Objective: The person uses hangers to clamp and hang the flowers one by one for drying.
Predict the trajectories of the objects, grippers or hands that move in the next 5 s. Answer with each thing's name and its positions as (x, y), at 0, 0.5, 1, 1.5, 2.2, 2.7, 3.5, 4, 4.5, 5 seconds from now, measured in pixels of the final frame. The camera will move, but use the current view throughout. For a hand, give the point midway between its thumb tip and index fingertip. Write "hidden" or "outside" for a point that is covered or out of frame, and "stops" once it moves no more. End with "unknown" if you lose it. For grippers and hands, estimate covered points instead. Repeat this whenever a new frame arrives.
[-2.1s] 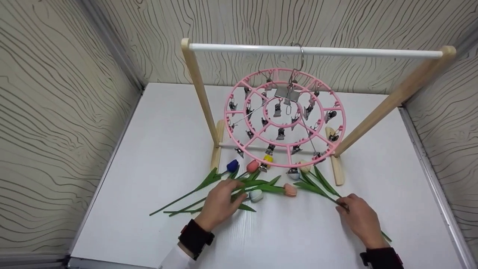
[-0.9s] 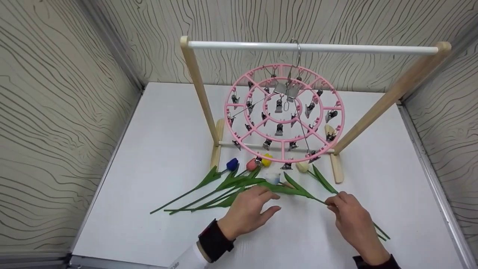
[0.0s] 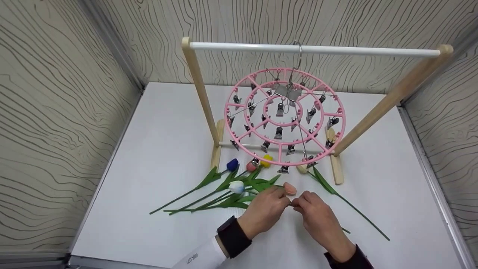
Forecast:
light blue tulip: (290, 204) (291, 205) (287, 202) (284, 202) (279, 196) (276, 189) (279, 184) (282, 181) stops
left hand: (292, 209) (289, 209) (283, 206) (295, 206) (289, 203) (284, 200) (287, 191) (287, 187) stops
right hand: (300, 214) (303, 215) (314, 214) (312, 209) (335, 190) (325, 181) (299, 172) (293, 174) (295, 176) (291, 181)

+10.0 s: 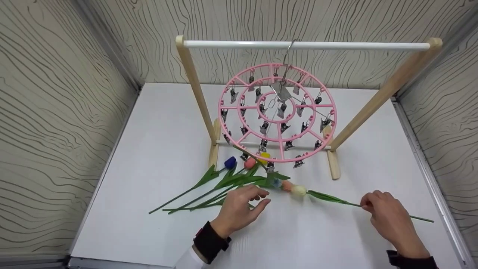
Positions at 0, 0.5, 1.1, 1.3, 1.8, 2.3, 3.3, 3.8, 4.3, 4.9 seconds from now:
cream tulip: (354, 205) (329, 209) (303, 210) (304, 212) (303, 208) (299, 206) (298, 204) (295, 200) (300, 195) (302, 185)
left hand: (276, 205) (287, 210) (299, 210) (298, 209) (294, 209) (289, 208) (290, 202) (289, 199) (291, 190) (291, 181)
right hand: (368, 214) (342, 217) (312, 211) (307, 209) (305, 207) (315, 202) (311, 193) (327, 173) (317, 160) (309, 159)

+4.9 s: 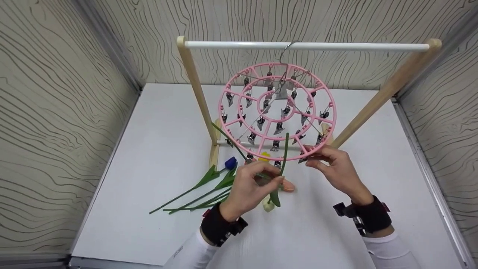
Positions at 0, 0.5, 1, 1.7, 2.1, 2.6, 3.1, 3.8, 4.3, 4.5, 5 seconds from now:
pink round clip hanger: (277, 111) (279, 113) (280, 113) (280, 114) (283, 114) (287, 114) (280, 113) stops
cream tulip: (281, 176) (281, 173) (280, 173) (282, 173) (283, 173) (285, 173) (281, 171) (262, 169) (252, 164) stops
left hand: (288, 183) (289, 181) (288, 181) (287, 181) (289, 181) (291, 181) (288, 179) (270, 176) (260, 170) (257, 168) (252, 169)
right hand: (309, 163) (307, 168) (303, 172) (300, 178) (297, 178) (296, 177) (293, 179) (294, 192) (295, 195) (296, 196) (299, 197)

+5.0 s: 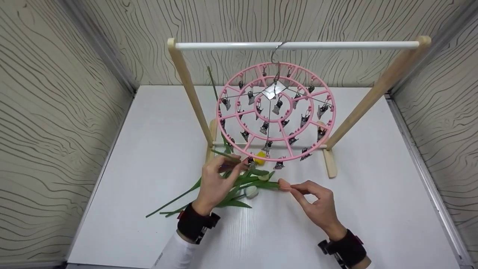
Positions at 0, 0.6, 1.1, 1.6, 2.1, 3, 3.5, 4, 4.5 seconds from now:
white tulip with bluish tint: (221, 204) (221, 204) (213, 206) (213, 206) (228, 207) (261, 205) (270, 202) (273, 202) (288, 195)
left hand: (248, 169) (230, 195) (218, 215) (217, 215) (232, 214) (265, 211) (273, 208) (274, 208) (262, 202)
right hand: (296, 196) (300, 198) (301, 200) (301, 201) (300, 201) (277, 216) (281, 209) (285, 207) (302, 201)

